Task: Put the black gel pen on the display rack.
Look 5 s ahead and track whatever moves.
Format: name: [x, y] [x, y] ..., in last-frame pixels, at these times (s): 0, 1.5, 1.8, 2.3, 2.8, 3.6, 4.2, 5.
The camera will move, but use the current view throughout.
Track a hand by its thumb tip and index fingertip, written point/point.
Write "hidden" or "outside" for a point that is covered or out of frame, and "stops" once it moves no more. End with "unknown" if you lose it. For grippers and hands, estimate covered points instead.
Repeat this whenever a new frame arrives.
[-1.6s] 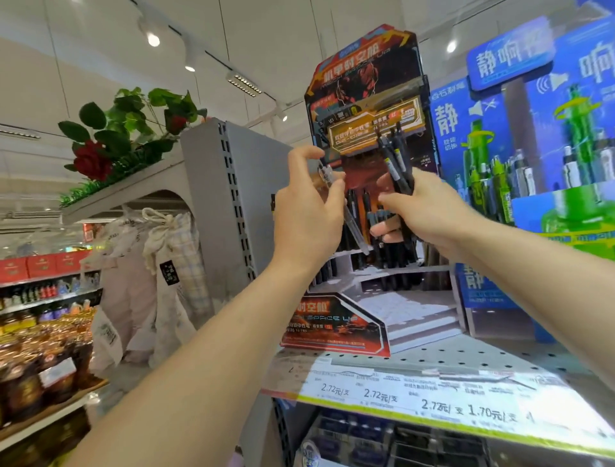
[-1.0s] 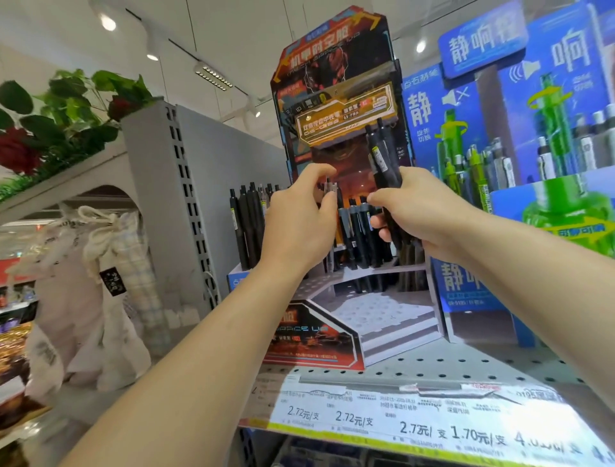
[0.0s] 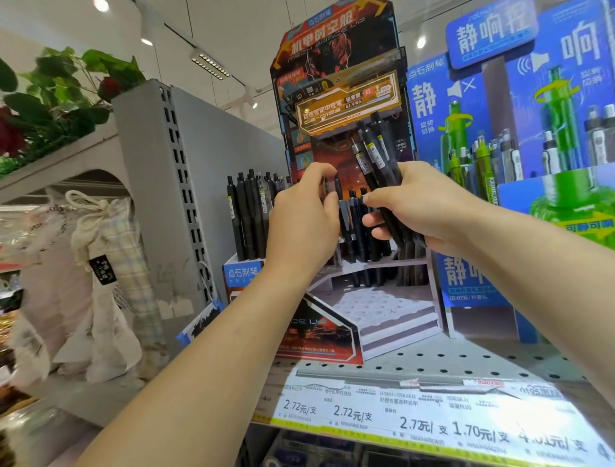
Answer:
bunch of black gel pens: [386, 183] [389, 184] [385, 181] [385, 182] [383, 183] [403, 170] [394, 173] [392, 174]
black gel pen: hidden hidden hidden hidden [360, 200] [342, 214] [347, 225] hidden
left hand: [331, 187]/[333, 166] [326, 185]/[307, 135] [337, 190]/[329, 158] [349, 224]/[340, 172] [333, 186]/[341, 184] [335, 186]/[323, 151] [352, 225]/[354, 176] [349, 216]/[337, 169]
right hand: [363, 193]/[358, 191] [369, 193]/[357, 192] [366, 188]/[359, 196] [362, 190]/[360, 194] [357, 192]/[348, 195] [377, 174]/[368, 179] [370, 179]/[362, 181] [372, 183]/[359, 182]

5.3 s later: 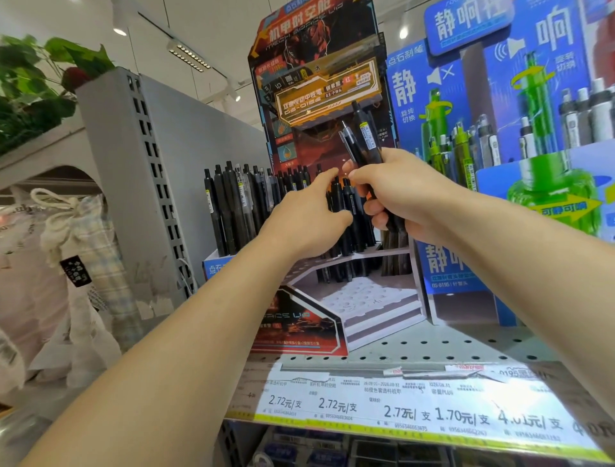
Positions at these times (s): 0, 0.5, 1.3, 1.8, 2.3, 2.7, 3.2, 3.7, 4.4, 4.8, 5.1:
bunch of black gel pens: [372, 164] [374, 164] [379, 162] [375, 163] [365, 180] [364, 186] [345, 191] [345, 189] [369, 165] [357, 178] [352, 185]
black gel pen: hidden hidden [308, 197] [313, 210] hidden hidden hidden hidden hidden hidden hidden
black gel pen: hidden hidden hidden hidden hidden hidden [317, 185] [326, 188] [311, 211] hidden hidden
left hand: [346, 209]/[337, 161] [335, 196]/[334, 163] [288, 161]/[289, 148] [311, 185]/[315, 155] [328, 212]/[307, 185] [317, 209]/[290, 212] [310, 176]/[300, 154] [306, 154]/[288, 128] [313, 188]/[305, 151] [324, 214]/[311, 177] [319, 209]/[302, 175]
right hand: [354, 173]/[340, 172] [355, 169]/[342, 171] [349, 157]/[332, 167] [348, 145]/[346, 161] [351, 179]/[339, 183] [344, 182]/[335, 186] [317, 193]/[315, 209] [312, 194]/[300, 200] [347, 154]/[344, 167] [342, 172]/[326, 172] [338, 177]/[335, 121]

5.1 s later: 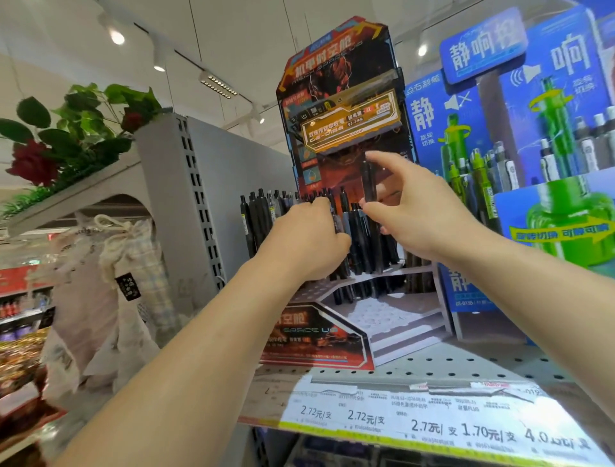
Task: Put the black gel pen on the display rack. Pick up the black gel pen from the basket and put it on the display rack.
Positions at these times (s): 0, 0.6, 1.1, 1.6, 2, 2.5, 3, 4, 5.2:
bunch of black gel pens: [374, 207] [371, 213] [357, 219] [354, 225] [350, 241] hidden hidden hidden hidden
left hand: [343, 230]/[326, 198] [339, 233]/[329, 222] [327, 327]/[313, 283] [331, 318]/[315, 287] [326, 321]/[313, 289] [326, 323]/[317, 296] [304, 314]/[303, 290] unknown
right hand: [360, 200]/[357, 149] [363, 209]/[359, 146] [353, 213]/[341, 161] [351, 219]/[336, 172] [346, 248]/[334, 200] [316, 232]/[320, 211] [330, 238]/[324, 205] unknown

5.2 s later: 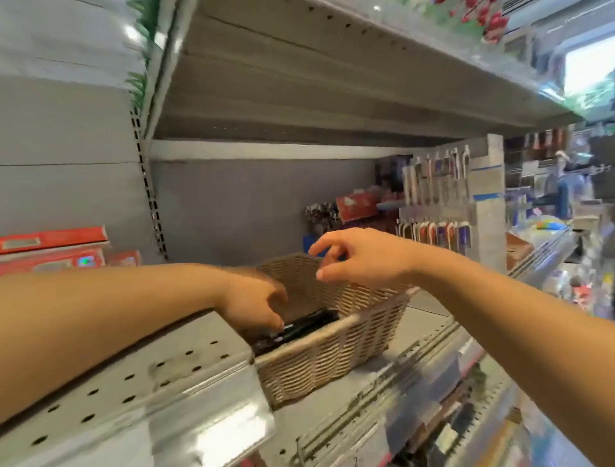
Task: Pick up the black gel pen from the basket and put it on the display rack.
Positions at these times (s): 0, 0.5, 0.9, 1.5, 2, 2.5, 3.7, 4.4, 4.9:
bundle of black and clear gel pens: hidden [289, 314] [300, 299] [295, 279] [299, 276] stops
left hand: [283, 323]/[283, 300] [269, 328]/[261, 323] [290, 291]/[283, 298] [283, 302]/[269, 304] [267, 334]/[260, 332] [290, 269]/[287, 260] [294, 275]/[291, 256] [295, 324]/[293, 312] [276, 318]/[276, 319]
right hand: [312, 273]/[304, 253] [288, 288]/[263, 271] [293, 302]/[275, 294] [288, 281]/[289, 284] [287, 283]/[291, 283] [286, 286]/[286, 285] [287, 294]/[283, 288] [285, 283]/[286, 284] [289, 292]/[293, 290]

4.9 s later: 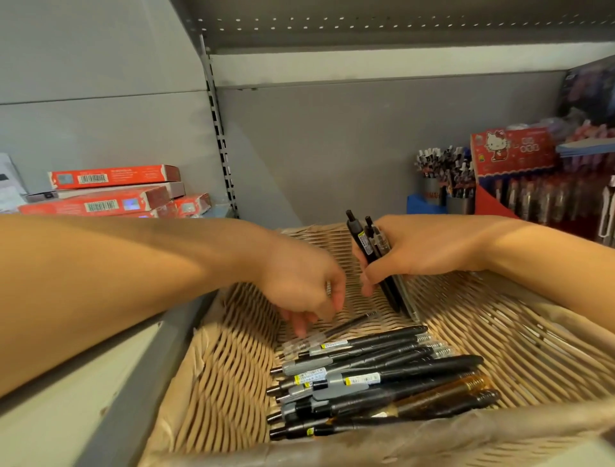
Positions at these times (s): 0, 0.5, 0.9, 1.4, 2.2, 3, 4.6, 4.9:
left hand: [332, 316]/[334, 315] [323, 333]/[328, 326] [357, 251]/[356, 239] [367, 270]/[351, 282] [348, 288]/[336, 291] [339, 350]/[337, 332] [344, 301]/[343, 297] [355, 252]/[355, 247]
right hand: [356, 282]/[362, 282] [356, 288]/[359, 282] [353, 288]/[357, 286] [357, 282]/[359, 280] [358, 281]/[354, 277] [355, 283]/[362, 284] [356, 283]/[357, 278] [358, 278]/[347, 266]

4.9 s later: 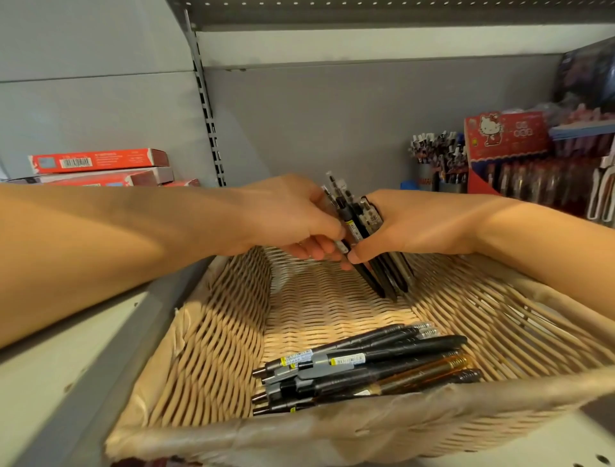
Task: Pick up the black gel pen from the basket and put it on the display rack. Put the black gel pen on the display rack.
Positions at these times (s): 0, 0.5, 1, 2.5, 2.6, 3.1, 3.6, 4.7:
bundle of black and clear gel pens: [370, 241] [371, 242] [368, 246] [370, 228] [367, 219] [234, 148] outside hidden
left hand: [342, 235]/[341, 231] [303, 356]/[320, 350] [321, 292]/[333, 291] [341, 231]/[340, 224] [340, 211]/[335, 200] [195, 95]/[203, 81] outside unknown
right hand: [344, 261]/[334, 250] [344, 261]/[340, 250] [347, 267]/[334, 253] [349, 240]/[324, 223] [346, 230]/[317, 209] [183, 148]/[133, 110] outside unknown

